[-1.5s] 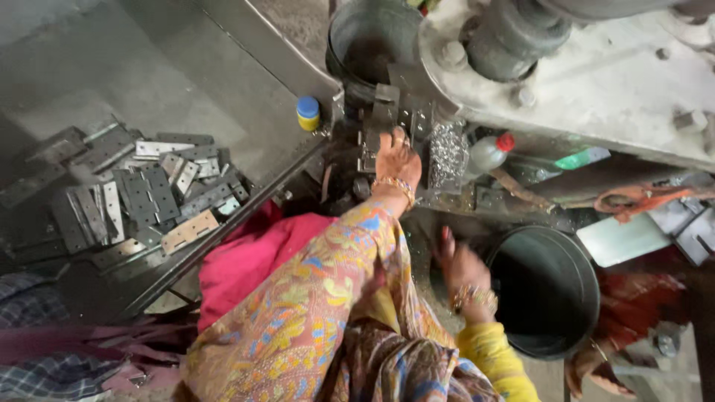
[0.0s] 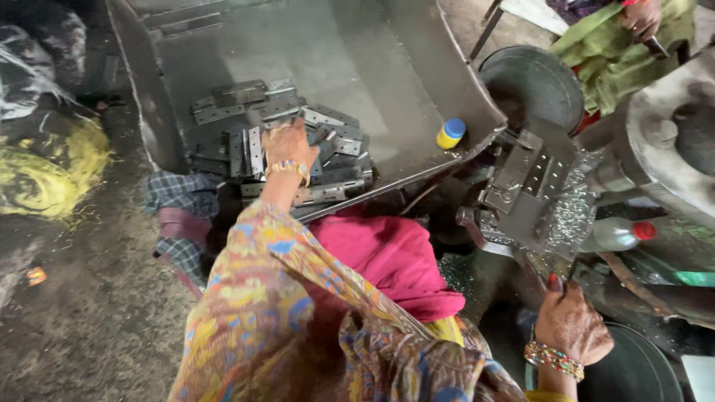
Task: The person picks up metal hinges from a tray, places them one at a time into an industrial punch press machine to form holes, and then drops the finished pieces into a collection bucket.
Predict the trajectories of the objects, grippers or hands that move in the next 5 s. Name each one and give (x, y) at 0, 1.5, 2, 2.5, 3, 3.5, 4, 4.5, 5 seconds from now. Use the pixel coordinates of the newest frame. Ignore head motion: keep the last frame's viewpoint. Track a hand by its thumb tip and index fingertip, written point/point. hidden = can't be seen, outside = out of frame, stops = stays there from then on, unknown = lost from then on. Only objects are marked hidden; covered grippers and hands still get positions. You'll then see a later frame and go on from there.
metal press lever with red grip: (534, 272) (516, 272) (508, 292) (501, 292) (501, 291) (507, 288) (520, 279) (501, 289) (496, 295)
dark steel hinge: (541, 174) (541, 174) (549, 158) (559, 142) hidden hidden hidden hidden hidden
gray steel hinge: (281, 116) (530, 205) (534, 197) (543, 180) (544, 176) (542, 176) (530, 203) (532, 192) (531, 196)
left hand: (316, 151)/(298, 123) (508, 230)/(504, 221) (513, 219)/(508, 210) (521, 207)/(516, 202) (520, 198)/(520, 188) (517, 202)/(516, 187) (532, 224)/(531, 214) (513, 216)/(507, 211) (510, 220)/(504, 217)
right hand: (554, 277)/(566, 291) (521, 282)/(532, 301) (515, 300)/(524, 306) (507, 304)/(514, 319) (512, 310)/(520, 302) (512, 301)/(517, 318) (525, 279)/(525, 306) (513, 304)/(520, 301) (507, 302)/(504, 317)

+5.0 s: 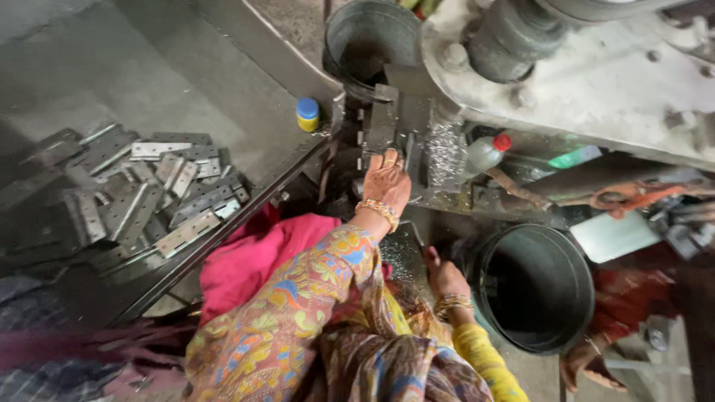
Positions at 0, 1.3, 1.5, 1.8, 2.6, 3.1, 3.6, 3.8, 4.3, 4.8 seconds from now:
metal press lever with red grip: (423, 248) (432, 248) (442, 245) (429, 256) (443, 241) (436, 246) (453, 234) (436, 234) (419, 225) (422, 230)
gray steel hinge: (409, 152) (411, 124) (418, 129) (408, 131) (408, 131) (408, 131) (408, 131) (408, 131) (408, 131) (407, 107)
rust-tinted steel hinge: hidden hidden hidden hidden (164, 183) (197, 171) (383, 230) (393, 201) (395, 164) (403, 152)
left hand: (404, 179)/(398, 178) (414, 157)/(410, 142) (413, 158)/(410, 144) (395, 170)/(397, 157) (189, 203)/(161, 178) (190, 185)/(174, 161) (364, 214)/(370, 209) (376, 186)/(374, 180) (393, 185)/(391, 173) (394, 172)/(392, 163)
right hand: (434, 250)/(439, 263) (444, 246)/(451, 264) (447, 252)/(459, 252) (434, 255)/(446, 271) (448, 244)/(463, 256) (437, 248)/(454, 249) (400, 232)/(394, 228) (411, 215)/(426, 207) (428, 243)/(440, 239) (427, 249)/(440, 254)

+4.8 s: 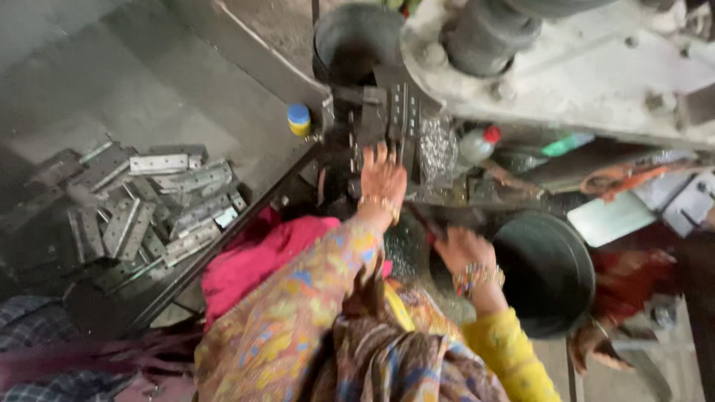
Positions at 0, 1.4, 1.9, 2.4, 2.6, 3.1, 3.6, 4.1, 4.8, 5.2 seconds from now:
metal press lever with red grip: (426, 227) (426, 226) (426, 224) (426, 235) (429, 231) (424, 236) (424, 248) (430, 233) (437, 227) (439, 224)
rust-tinted steel hinge: (402, 151) (408, 179) (403, 165) (400, 153) (402, 160) (400, 150) (399, 146) (405, 127) stops
shiny steel hinge: (203, 179) (203, 179) (203, 179) (203, 179) (203, 179) (203, 179) (203, 179) (203, 179) (203, 179) (259, 142)
left hand: (395, 171)/(392, 162) (399, 204)/(400, 187) (399, 184)/(398, 175) (396, 177)/(393, 172) (394, 180)/(391, 176) (392, 178)/(389, 176) (396, 167)/(394, 158) (395, 161)/(394, 148) (276, 181)/(276, 174) (249, 156)/(234, 153)
right hand: (432, 246)/(446, 250) (435, 242)/(449, 241) (433, 240)/(448, 235) (427, 254)/(442, 258) (430, 245)/(445, 249) (428, 245)/(437, 247) (425, 252)/(437, 259) (434, 252)/(448, 253) (445, 241)/(465, 237) (443, 233)/(464, 231)

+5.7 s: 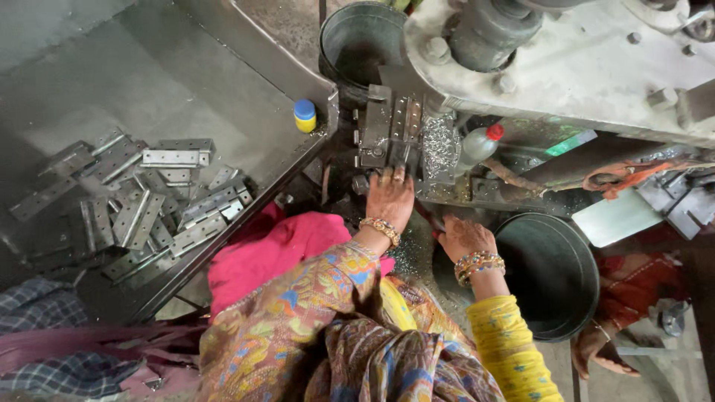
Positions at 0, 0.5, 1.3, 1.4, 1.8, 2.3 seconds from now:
metal press lever with red grip: (432, 221) (428, 238) (431, 241) (433, 236) (427, 239) (429, 226)
rust-tinted steel hinge: (407, 118) (410, 92) hidden hidden hidden hidden
shiny steel hinge: (403, 160) (408, 136) (416, 128) (416, 128) (408, 122) (401, 150)
left hand: (407, 190)/(403, 177) (405, 172)/(400, 165) (404, 155)/(404, 143) (405, 154)/(403, 146) (402, 158)/(398, 140) (414, 157)/(414, 159)
right hand: (439, 233)/(449, 223) (431, 252)/(444, 257) (431, 255)/(438, 258) (437, 255)/(444, 254) (429, 246)/(445, 252) (427, 234)/(445, 235)

